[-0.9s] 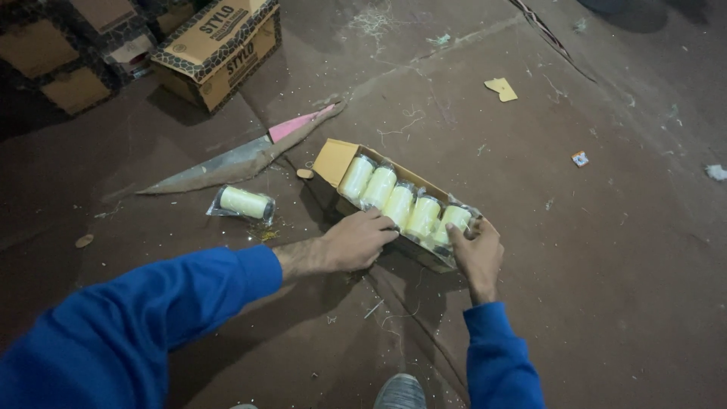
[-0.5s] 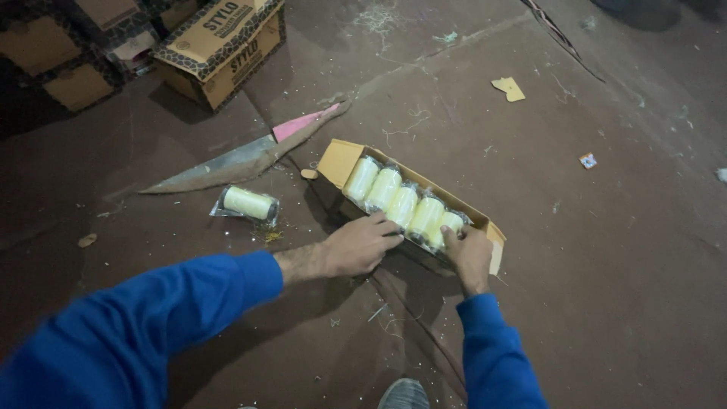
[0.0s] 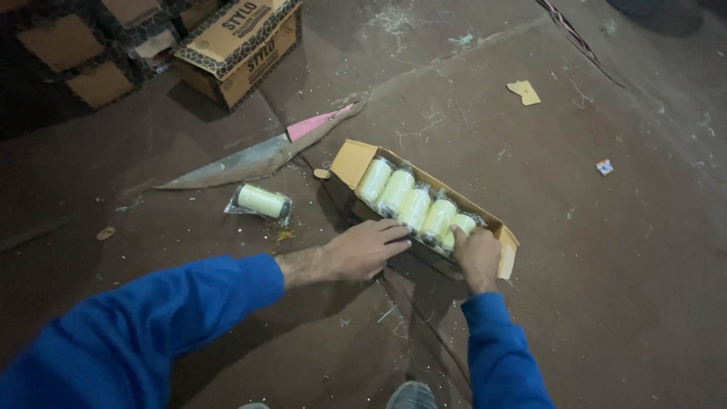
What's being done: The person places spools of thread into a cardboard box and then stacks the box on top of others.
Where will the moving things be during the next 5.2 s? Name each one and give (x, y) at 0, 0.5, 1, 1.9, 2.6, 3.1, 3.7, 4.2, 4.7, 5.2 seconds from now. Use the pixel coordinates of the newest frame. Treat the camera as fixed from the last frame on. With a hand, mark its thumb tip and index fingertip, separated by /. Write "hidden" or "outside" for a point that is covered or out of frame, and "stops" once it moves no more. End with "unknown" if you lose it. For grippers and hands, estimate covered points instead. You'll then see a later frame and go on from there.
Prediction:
Al Bader cardboard thread box: (420, 212) (420, 212) (420, 212) (420, 212) (420, 212) (420, 212) (424, 220) (421, 217) (431, 214) (434, 219)
wrapped pale yellow thread spool: (261, 201) (261, 201) (274, 209) (490, 241) (487, 237) (480, 241) (476, 246) hidden hidden hidden
left hand: (383, 260)/(404, 245) (303, 243)/(310, 235) (265, 215)/(282, 195) (437, 246)/(452, 235) (447, 265)/(458, 246) (430, 263)/(451, 245) (369, 187)/(361, 158) (358, 142)/(335, 129) (380, 186)/(372, 152) (369, 194)/(384, 161)
right hand: (451, 230)/(464, 238) (398, 231)/(412, 222) (316, 276)/(322, 270) (474, 247)/(505, 245) (470, 245)/(490, 234) (458, 242)/(483, 236) (532, 261)/(527, 253) (475, 238)/(492, 234) (478, 244)/(506, 218) (477, 258)/(494, 231)

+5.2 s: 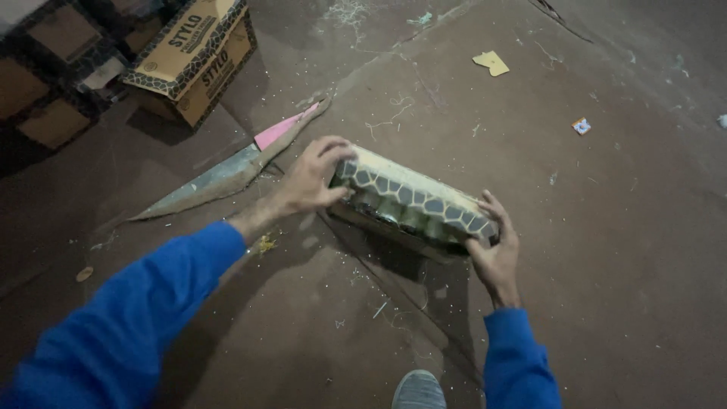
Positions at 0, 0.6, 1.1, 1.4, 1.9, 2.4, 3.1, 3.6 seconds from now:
Al Bader cardboard thread box: (412, 204) (406, 200) (406, 198) (406, 197) (408, 201) (413, 197) (391, 212) (309, 250)
left hand: (345, 190)/(354, 154) (344, 202)/(348, 187) (349, 209)/(355, 199) (355, 207)/(360, 202) (367, 215)/(361, 210) (376, 229)/(413, 179) (361, 266)/(379, 201) (295, 330)/(296, 228)
right hand: (463, 237)/(476, 207) (443, 242)/(452, 233) (429, 246)/(429, 228) (422, 246)/(415, 224) (414, 242)/(417, 229) (418, 251)/(416, 183) (418, 259)/(382, 198) (377, 296)/(317, 238)

